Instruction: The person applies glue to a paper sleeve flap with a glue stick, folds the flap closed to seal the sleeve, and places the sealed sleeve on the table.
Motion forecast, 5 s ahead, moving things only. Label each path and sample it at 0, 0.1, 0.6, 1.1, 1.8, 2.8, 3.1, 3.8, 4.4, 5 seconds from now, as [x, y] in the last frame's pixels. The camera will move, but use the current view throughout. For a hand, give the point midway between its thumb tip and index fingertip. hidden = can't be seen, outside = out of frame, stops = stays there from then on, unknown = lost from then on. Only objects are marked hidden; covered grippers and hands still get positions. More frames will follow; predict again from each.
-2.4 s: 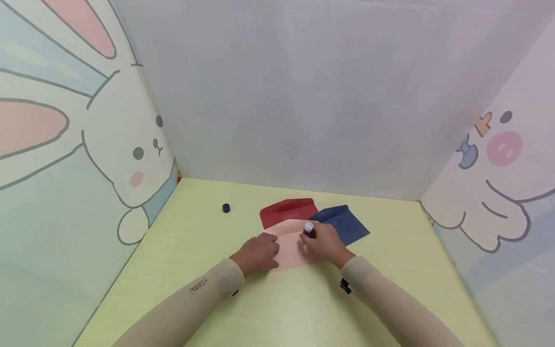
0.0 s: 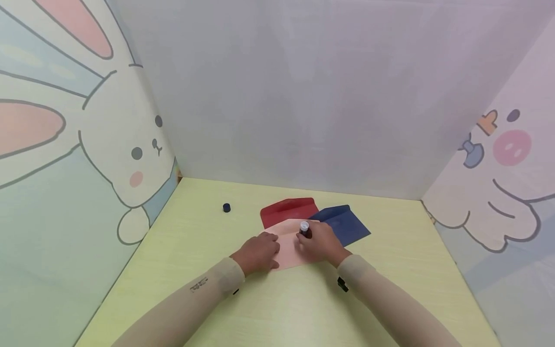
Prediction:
glue stick: [305, 230] [305, 230] [302, 226] [290, 233] [300, 231] [305, 228] [298, 227] [290, 232] [304, 231] [307, 229]
right hand: [300, 240] [300, 240] [295, 235] [284, 242] [293, 242] [299, 236] [291, 236] [283, 242] [298, 241] [301, 237]

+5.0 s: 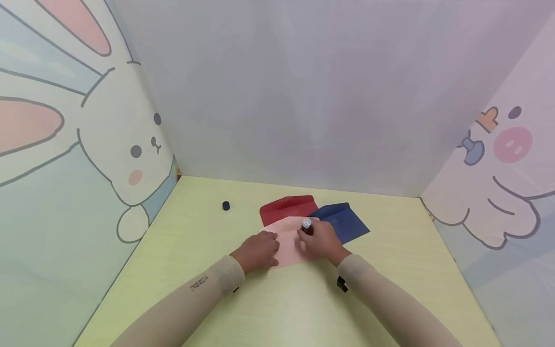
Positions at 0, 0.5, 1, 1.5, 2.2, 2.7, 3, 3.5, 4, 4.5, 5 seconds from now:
glue stick: [307, 227] [327, 224] [365, 235] [362, 236] stops
pink envelope: [289, 242] [293, 242] [298, 242] [297, 248] [296, 254] stops
left hand: [276, 263] [275, 264] [280, 247] [284, 234] [288, 242] [290, 245] [285, 246] [281, 247] [283, 250] [289, 247] [289, 249]
right hand: [301, 235] [322, 227] [364, 238] [361, 238] [362, 243] stops

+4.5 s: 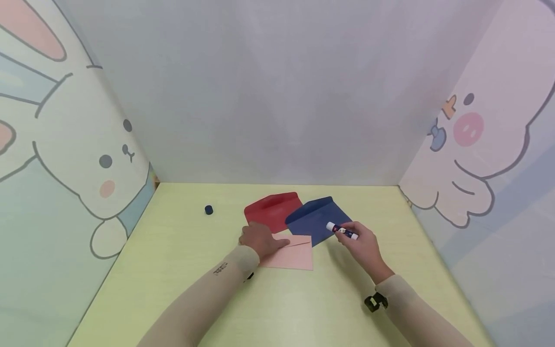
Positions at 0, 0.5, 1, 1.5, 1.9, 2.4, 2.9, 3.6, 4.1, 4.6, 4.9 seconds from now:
left hand: [275, 245] [274, 248] [265, 247] [265, 247] [267, 248] [275, 246] [273, 248] [260, 244] [262, 243] [277, 246] [277, 247]

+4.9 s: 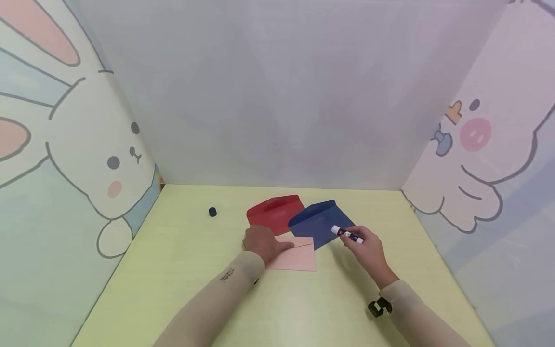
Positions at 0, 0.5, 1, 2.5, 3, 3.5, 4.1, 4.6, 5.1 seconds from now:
pink envelope: [282, 255] [280, 254] [281, 254] [275, 252] [243, 247] [215, 255] [221, 261] [224, 260] [214, 251]
left hand: [280, 250] [271, 250] [266, 248] [262, 245] [222, 241] [189, 252] [195, 255] [197, 256] [225, 241]

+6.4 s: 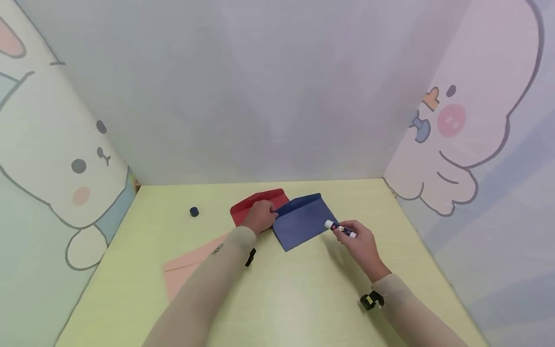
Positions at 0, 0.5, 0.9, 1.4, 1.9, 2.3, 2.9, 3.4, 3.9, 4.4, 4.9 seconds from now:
glue stick: [340, 228] [336, 228] [332, 227] [331, 228] [301, 224] [277, 233] [275, 234] [288, 230] [289, 230] [288, 227] [272, 234]
dark blue envelope: [304, 222] [284, 241] [276, 247] [278, 248] [279, 246] [274, 250] [274, 251] [276, 248] [276, 248] [276, 247] [272, 252]
left hand: [274, 219] [254, 234] [245, 241] [253, 242] [262, 262] stops
right hand: [338, 231] [334, 230] [330, 230] [329, 229] [296, 227] [273, 241] [273, 242] [286, 239] [287, 239] [285, 235] [271, 243]

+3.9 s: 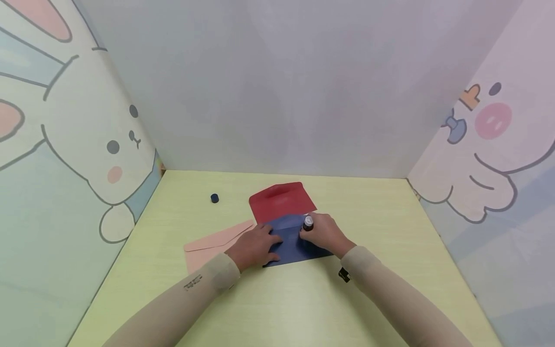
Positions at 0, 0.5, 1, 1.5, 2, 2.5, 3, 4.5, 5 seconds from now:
glue stick: [308, 225] [307, 222] [291, 227] [295, 226] [306, 225] [309, 224] [311, 220] [303, 225] [309, 224]
right hand: [306, 233] [304, 229] [289, 236] [293, 235] [304, 234] [307, 234] [307, 227] [301, 233] [308, 233]

